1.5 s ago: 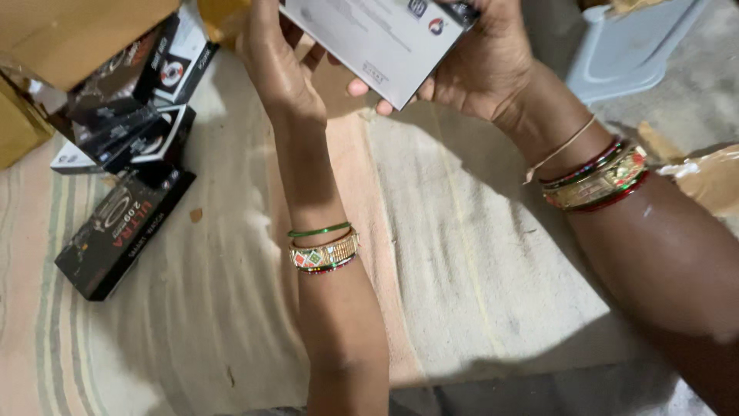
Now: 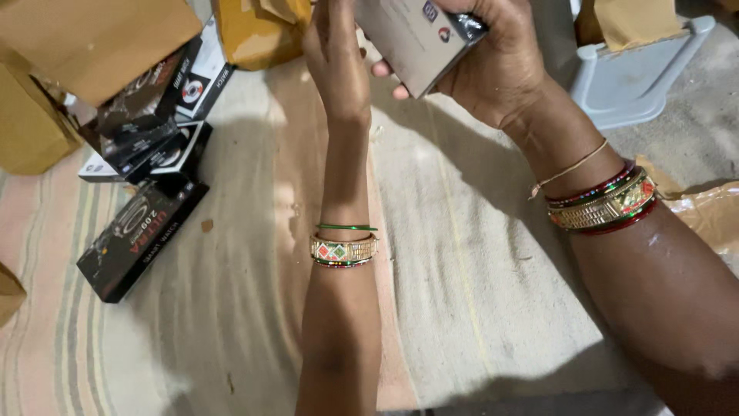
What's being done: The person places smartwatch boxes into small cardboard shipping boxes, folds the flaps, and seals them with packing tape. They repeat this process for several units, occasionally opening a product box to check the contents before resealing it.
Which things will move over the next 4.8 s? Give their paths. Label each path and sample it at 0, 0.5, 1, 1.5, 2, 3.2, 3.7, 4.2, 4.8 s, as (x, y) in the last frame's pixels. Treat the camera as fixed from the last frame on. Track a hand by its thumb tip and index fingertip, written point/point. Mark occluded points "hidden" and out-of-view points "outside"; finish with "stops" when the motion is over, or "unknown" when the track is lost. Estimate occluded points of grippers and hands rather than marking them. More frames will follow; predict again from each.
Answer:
black smartwatch box: (416, 35) (412, 33) (409, 33) (396, 14) (400, 10) outside outside outside outside
small cardboard shipping box: (104, 40) (104, 40) (104, 40) (104, 40) (104, 40) outside outside outside (373, 127)
left hand: outside/(354, 21) outside/(359, 16) outside outside (244, 18)/(223, 21) outside outside outside (307, 128)/(324, 148)
right hand: outside/(391, 3) outside/(393, 1) (440, 13)/(384, 14) (434, 4)/(383, 9) outside outside outside outside (646, 11)/outside

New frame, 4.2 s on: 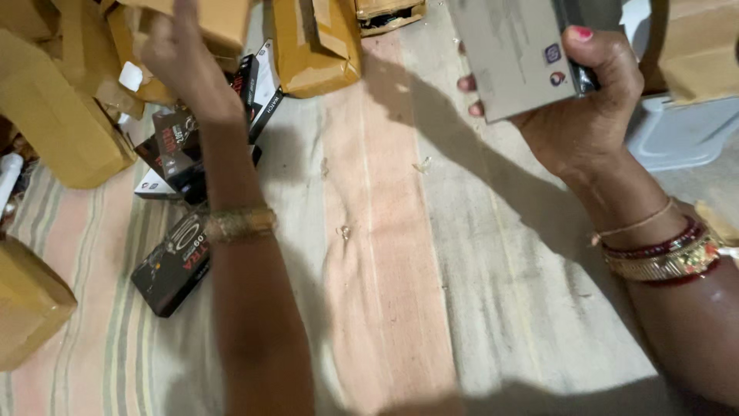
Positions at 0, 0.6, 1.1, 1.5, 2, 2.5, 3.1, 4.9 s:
black smartwatch box: (520, 52) (720, 86) (486, 96) (434, 109) (392, 189) (422, 164) (396, 189) (424, 195)
small cardboard shipping box: (208, 21) (432, 188) (422, 203) (425, 218) (425, 234) (433, 213) (426, 198) (444, 206)
left hand: (187, 6)/(196, 36) (355, 182)/(369, 200) (381, 229)/(376, 165) (400, 223)/(368, 190) (381, 214)/(358, 173) (329, 207)/(320, 149) (330, 191)/(327, 185) (404, 196)/(370, 155)
right hand: (571, 50)/(493, 18) outside (476, 189)/(430, 57) (446, 207)/(407, 79) (465, 226)/(386, 104) (524, 187)/(467, 150) (455, 182)/(449, 160) (527, 147)/(533, 131)

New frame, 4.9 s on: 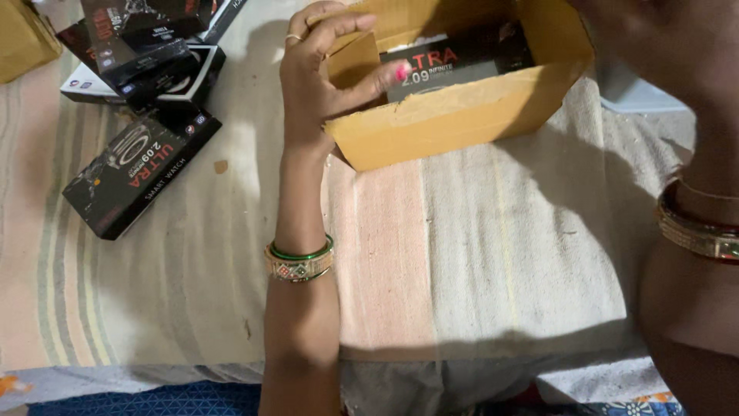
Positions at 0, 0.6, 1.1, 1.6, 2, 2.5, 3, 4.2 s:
small cardboard shipping box: (456, 92) (448, 71) (439, 70) (441, 65) (442, 62) (424, 69) (430, 55) (455, 52)
left hand: (408, 81)/(371, 24) (410, 42)/outside (355, 49)/(343, 28) (352, 85)/(350, 51) (363, 81)/(363, 66) (455, 73)/(463, 26) outside (447, 33)/outside
right hand: (565, 22)/(572, 7) outside (546, 66)/outside (524, 43)/outside (515, 37)/outside (503, 37)/(509, 15) outside outside

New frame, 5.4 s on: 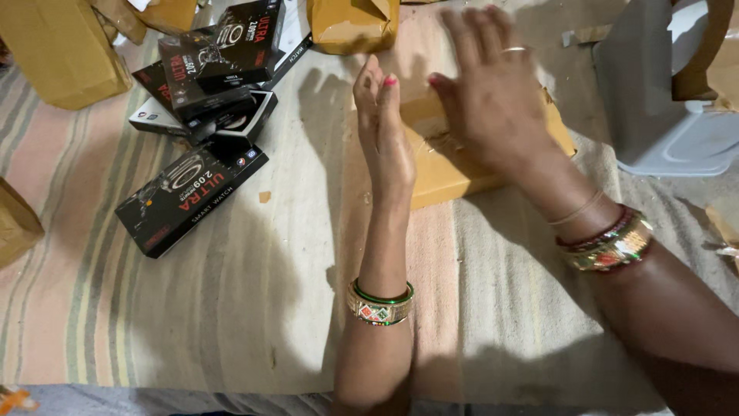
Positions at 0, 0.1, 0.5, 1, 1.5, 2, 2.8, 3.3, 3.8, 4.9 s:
small cardboard shipping box: (468, 144) (473, 142) (463, 139) (480, 142) (476, 132) (463, 135) hidden hidden hidden hidden
strip of brown packing tape: (436, 133) (440, 133) (451, 131) (461, 124) (471, 117) (455, 122) hidden hidden hidden hidden
black smartwatch box lid: (239, 40) (239, 40) (239, 40) (239, 40) (239, 40) (239, 40) (239, 40) (239, 40) (239, 40) (419, 124)
left hand: (390, 81)/(369, 57) (385, 81)/(367, 57) (376, 82)/(372, 57) (406, 73)/(379, 65) (387, 64)/(383, 60) (361, 76)/(370, 70) (348, 85)/(367, 71) (329, 90)/(338, 81) (269, 55)/(281, 60) (347, 61)/(357, 73)
right hand: (441, 87)/(460, 15) (422, 100)/(421, 36) (487, 71)/(502, 31) (417, 122)/(415, 72) (516, 64)/(511, 31) (505, 88)/(535, 81) outside unknown

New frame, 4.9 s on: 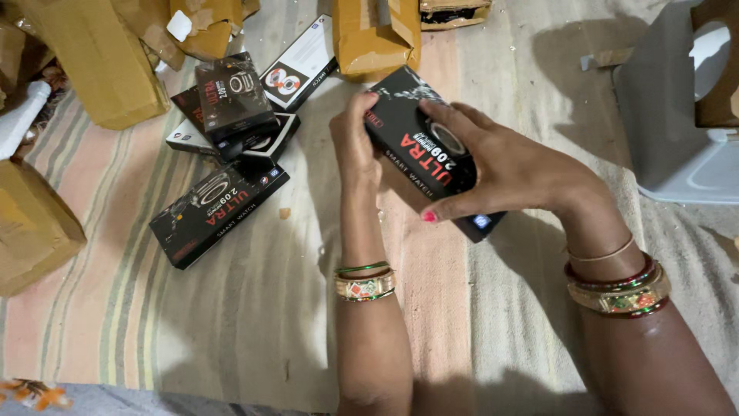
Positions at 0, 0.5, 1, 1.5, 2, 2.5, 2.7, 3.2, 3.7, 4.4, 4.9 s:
black smartwatch box lid: (433, 150) (479, 95) (481, 115) (510, 113) (570, 105) (593, 120) stops
white smartwatch tray: hidden hidden (479, 164) (466, 162) (460, 145) (386, 150) (395, 153) (421, 151) (424, 145) (381, 146) (418, 150)
black watch strap: hidden hidden hidden hidden hidden (467, 159) (454, 147) (467, 89) (413, 143) (364, 149) (398, 155)
white charging cable: hidden hidden hidden (461, 167) (527, 175) (527, 175) (527, 175) (527, 175) (508, 167) (492, 159) (443, 136)
smartwatch body: hidden hidden hidden (507, 205) (493, 214) (479, 223) stops
white paper leaflet: hidden hidden hidden (490, 140) (490, 146) (488, 155) stops
left hand: (368, 92)/(378, 102) (450, 94)/(455, 64) (448, 117)/(459, 82) (418, 120)/(454, 110) (474, 144)/(421, 101) (358, 143)/(405, 103) (363, 150)/(407, 106) (383, 141)/(392, 113) (394, 142)/(400, 123) (347, 142)/(350, 123) (374, 142)/(379, 125)
right hand: (439, 219)/(435, 98) (482, 120)/(480, 65) (477, 137)/(476, 81) (502, 118)/(508, 80) (530, 137)/(574, 57) (477, 154)/(494, 147) (450, 174)/(475, 158) (485, 119)/(484, 107) (438, 161)/(452, 137) (488, 174)/(508, 140) (456, 119)/(476, 109)

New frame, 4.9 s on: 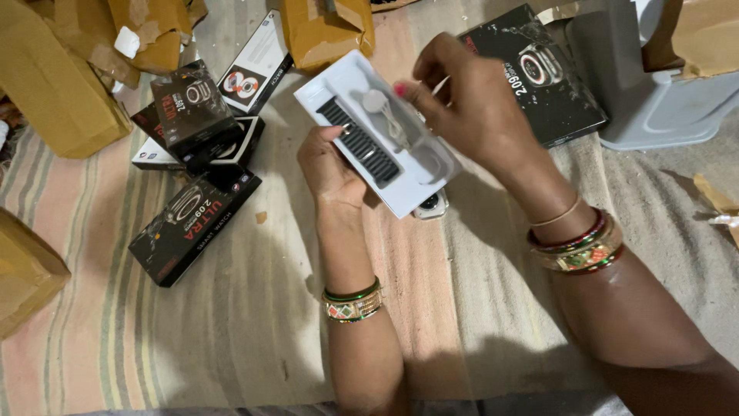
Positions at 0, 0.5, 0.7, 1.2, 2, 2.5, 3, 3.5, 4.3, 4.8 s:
white smartwatch tray: (378, 133) (316, 137) (316, 138) (317, 135) (369, 136) (374, 137) (364, 134) (364, 133) (325, 135) (363, 132)
black watch strap: (358, 141) (303, 150) (305, 151) (305, 148) (352, 142) (356, 144) (349, 144) (349, 144) (315, 151) (352, 146)
white charging cable: (386, 117) (317, 117) (319, 118) (318, 115) (386, 120) (392, 122) (367, 118) (365, 117) (322, 120) (364, 118)
smartwatch body: (431, 205) (431, 205) (431, 205) (464, 150) (533, 35) (494, 72) (414, 149) (403, 170) (377, 151) (413, 154)
white paper leaflet: (407, 134) (407, 134) (407, 134) (407, 134) (407, 134) (407, 134) (407, 134) (407, 134) (407, 145) (386, 67)
left hand: (331, 131)/(334, 113) (272, 146)/(273, 122) (273, 144)/(275, 124) (278, 142)/(275, 139) (328, 126)/(333, 109) (332, 126)/(337, 108) (318, 124)/(326, 109) (316, 123)/(325, 106) (277, 137)/(280, 112) (311, 125)/(321, 112)
right hand: (403, 95)/(423, 82) (406, 164)/(437, 116) (401, 182)/(432, 133) (417, 176)/(423, 152) outside/(506, 21) (476, 26)/(452, 61) (416, 138)/(412, 123) (406, 160)/(399, 145) (419, 160)/(437, 104) (432, 94)/(426, 64)

